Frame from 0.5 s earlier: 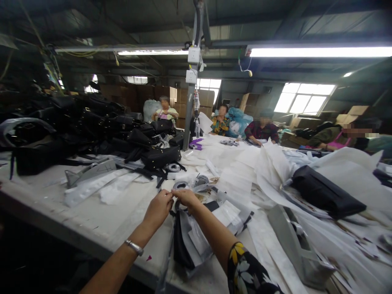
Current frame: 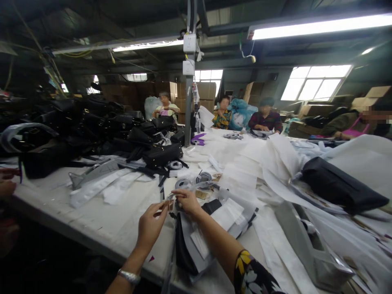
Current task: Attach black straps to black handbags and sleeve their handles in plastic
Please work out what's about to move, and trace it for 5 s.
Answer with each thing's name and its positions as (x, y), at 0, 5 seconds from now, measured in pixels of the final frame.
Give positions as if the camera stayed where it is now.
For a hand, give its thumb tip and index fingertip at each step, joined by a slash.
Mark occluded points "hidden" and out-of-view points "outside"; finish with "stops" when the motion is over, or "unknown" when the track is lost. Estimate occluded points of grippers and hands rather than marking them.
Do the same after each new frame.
right hand: (178, 198)/(173, 192) (159, 151)/(165, 154)

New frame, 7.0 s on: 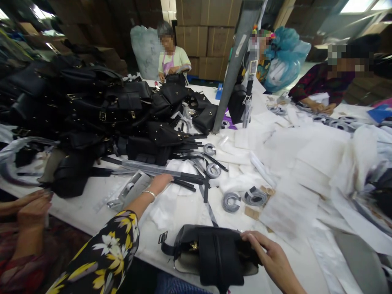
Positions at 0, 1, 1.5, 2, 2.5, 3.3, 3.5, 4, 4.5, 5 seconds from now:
black handbag: (214, 256) (209, 251) (209, 251) (209, 251) (209, 251) (209, 251) (209, 251) (210, 253) (203, 255) (201, 253)
black strap with plastic sleeve: (156, 176) (185, 193) (185, 196) (191, 204) (207, 235) (214, 271) (206, 263) (201, 253) (206, 240) (206, 232)
left hand: (173, 180)/(174, 180) (197, 201)/(202, 192) (172, 191)/(179, 184) (202, 215)/(212, 198) (234, 238)/(224, 243) (279, 270)/(264, 273) (265, 255)/(254, 257) (265, 268)/(250, 278) (258, 272)/(249, 276) (257, 274)/(248, 279)
right hand: (248, 237)/(244, 241) (209, 190)/(201, 189) (247, 199)/(232, 192) (243, 200)/(226, 193) (284, 248)/(269, 231) (293, 262)/(272, 250) (282, 267)/(274, 250) (267, 279)/(262, 259) (259, 284)/(256, 269) (248, 275)/(250, 261)

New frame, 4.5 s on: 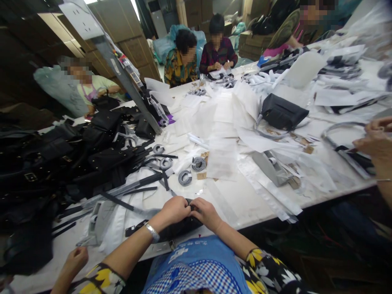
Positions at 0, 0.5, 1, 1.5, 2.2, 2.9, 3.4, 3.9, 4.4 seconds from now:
black strap with plastic sleeve: (141, 212) (144, 207) (144, 209) (144, 208) (142, 208) (145, 209) (146, 208) (154, 210) (155, 210)
left hand: (188, 208)/(185, 214) (189, 210)/(187, 216) (189, 210)/(187, 216) (187, 211)/(183, 219) (181, 213)/(180, 217) (191, 222)/(192, 215) (192, 222)/(192, 217) (190, 221)/(189, 215) (190, 219)/(184, 215)
right hand: (189, 214)/(188, 207) (189, 215)/(188, 206) (193, 213)/(189, 209) (190, 216)/(188, 211) (188, 216)/(188, 210) (191, 218)/(191, 217) (198, 219)/(195, 219) (215, 214)/(213, 216) (195, 219)/(194, 215)

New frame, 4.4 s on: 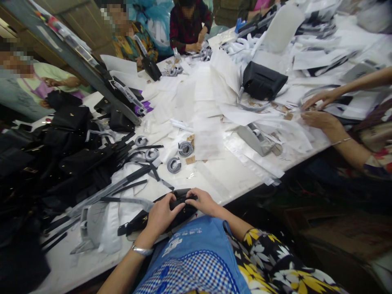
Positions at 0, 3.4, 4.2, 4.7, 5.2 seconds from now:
black strap with plastic sleeve: (144, 203) (141, 207) (16, 259) hidden (41, 239)
left hand: (182, 203)/(176, 201) (115, 206)/(119, 209) outside (80, 242)/(92, 231) (99, 244)/(103, 231)
right hand: (187, 201)/(187, 198) (167, 163)/(169, 162) (103, 213)/(98, 193) unknown

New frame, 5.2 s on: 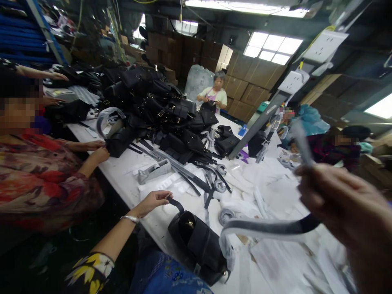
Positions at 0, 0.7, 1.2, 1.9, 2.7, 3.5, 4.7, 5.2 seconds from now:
black handbag: (197, 245) (196, 247) (195, 248) (196, 248) (198, 246) (201, 249) (203, 251) (206, 252)
black strap with plastic sleeve: (269, 229) (214, 230) (208, 226) (210, 224) (199, 214) (211, 234) (212, 226) (210, 229)
left hand: (170, 201)/(173, 194) (190, 202)/(194, 198) (181, 200)/(186, 200) (183, 207)/(185, 197) (196, 209)/(195, 204) (203, 217)/(201, 206) (204, 218)/(205, 213) (206, 220)/(206, 212)
right hand: (313, 173)/(288, 179) (206, 222)/(204, 238) (197, 221)/(192, 234) (198, 222)/(192, 230) (191, 209)/(193, 195) (235, 180)/(219, 182) (228, 215)/(219, 213) (231, 217)/(218, 213)

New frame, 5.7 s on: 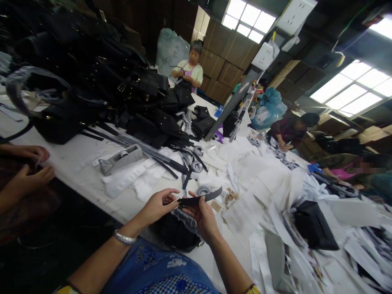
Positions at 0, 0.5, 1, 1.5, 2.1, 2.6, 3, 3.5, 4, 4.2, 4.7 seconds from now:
black handbag: (176, 229) (178, 229) (177, 228) (177, 228) (173, 228) (168, 225) stops
black strap with plastic sleeve: (184, 211) (186, 209) (182, 208) (182, 211) (178, 216) (173, 207) (176, 209) (172, 207) (175, 210) (179, 214) (177, 216)
left hand: (179, 203)/(180, 193) (181, 201)/(180, 199) (174, 206)/(178, 194) (173, 203)/(173, 194) (162, 198)/(166, 195) (130, 182)/(131, 179) (167, 202)/(171, 195) (166, 198)/(168, 193) (161, 201)/(163, 195) (165, 202)/(166, 195) (165, 204)/(166, 197)
right hand: (202, 196)/(190, 193) (187, 193)/(184, 193) (224, 169)/(219, 170) (187, 194)/(193, 206) (169, 202)/(173, 196) (163, 200)/(161, 185) (189, 161)/(177, 167) (202, 158)/(195, 162) (190, 173)/(191, 183) (175, 196)/(180, 207) (168, 197)/(174, 205)

